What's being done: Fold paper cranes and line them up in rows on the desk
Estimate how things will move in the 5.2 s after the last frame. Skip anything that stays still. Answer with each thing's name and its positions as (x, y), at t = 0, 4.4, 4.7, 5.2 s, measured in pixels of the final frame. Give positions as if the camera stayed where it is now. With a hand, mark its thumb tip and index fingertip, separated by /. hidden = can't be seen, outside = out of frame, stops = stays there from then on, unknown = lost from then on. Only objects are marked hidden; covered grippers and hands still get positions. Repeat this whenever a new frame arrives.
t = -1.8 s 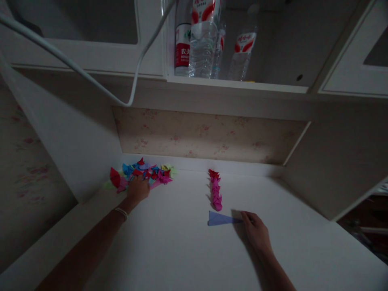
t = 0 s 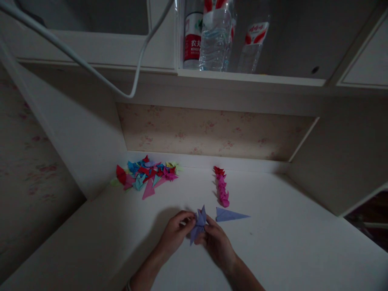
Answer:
lavender paper crane: (199, 225) (229, 191) (229, 187) (229, 187)
left hand: (196, 220)/(198, 218) (233, 182)/(232, 180) (209, 182)/(211, 183) (185, 212)/(179, 221)
right hand: (205, 227)/(198, 215) (192, 231)/(189, 235) stops

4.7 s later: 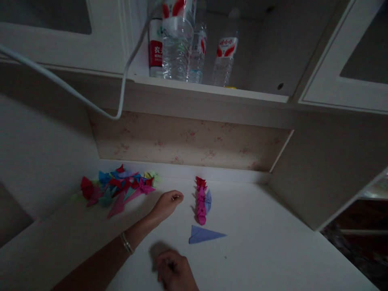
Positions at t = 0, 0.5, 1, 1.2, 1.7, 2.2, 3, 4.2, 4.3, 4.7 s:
magenta paper crane: (146, 187) (146, 187) (146, 187) (145, 189) (146, 199) (137, 217) (146, 222) (155, 236) (154, 237) (150, 235)
left hand: (182, 197)/(185, 199) (149, 236)/(142, 248) (148, 237)/(138, 248) (147, 236)/(140, 248) (143, 230)/(138, 241) (138, 225)/(133, 228) (136, 223)/(139, 214) (149, 247)/(153, 235) (149, 246)/(152, 236) (148, 240)/(149, 228)
right hand: (156, 261)/(153, 267) (156, 260)/(153, 268) (148, 192)/(149, 192) (147, 188)/(148, 187) (149, 199)/(148, 200) (153, 221)/(155, 217) (147, 220)/(145, 222) (156, 235)/(162, 232) (157, 234)/(161, 233) (153, 236)/(152, 227)

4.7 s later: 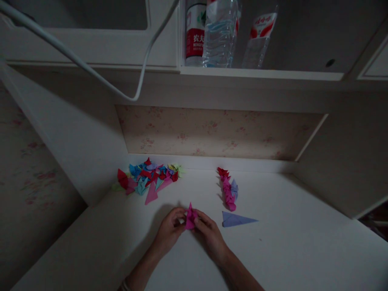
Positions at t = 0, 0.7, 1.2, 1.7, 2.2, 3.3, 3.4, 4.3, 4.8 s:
magenta paper crane: (190, 218) (190, 221) (191, 219) (242, 203) (240, 206) (236, 204) stops
left hand: (190, 222)/(188, 212) (189, 222)/(187, 211) (191, 222)/(188, 211) (189, 222)/(188, 215) (188, 222)/(190, 219) (189, 225)/(191, 226) (188, 224)/(190, 226) (161, 194)/(159, 192) (157, 194)/(159, 193)
right hand: (196, 219)/(191, 211) (191, 223)/(187, 214) (194, 218)/(190, 217) (245, 204)/(244, 208) (247, 206)/(243, 206) (250, 208)/(246, 202) (252, 210)/(249, 203) (270, 230)/(265, 228) (270, 231)/(265, 228)

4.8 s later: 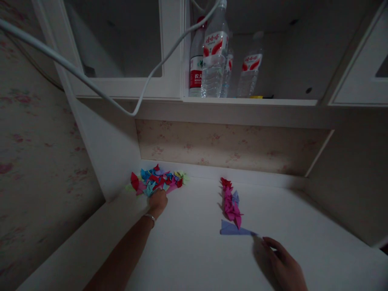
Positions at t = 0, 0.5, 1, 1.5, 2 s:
pink paper airplane: (171, 188) (172, 190) (190, 205) (199, 220) (204, 210)
left hand: (162, 196)/(164, 196) (170, 197)/(168, 199) (182, 219)/(182, 216) (197, 239)/(198, 232) (198, 230)/(200, 234)
right hand: (265, 243)/(263, 241) (265, 243)/(263, 242) (264, 243)/(262, 241) (263, 242)/(261, 241) (256, 244)/(249, 232)

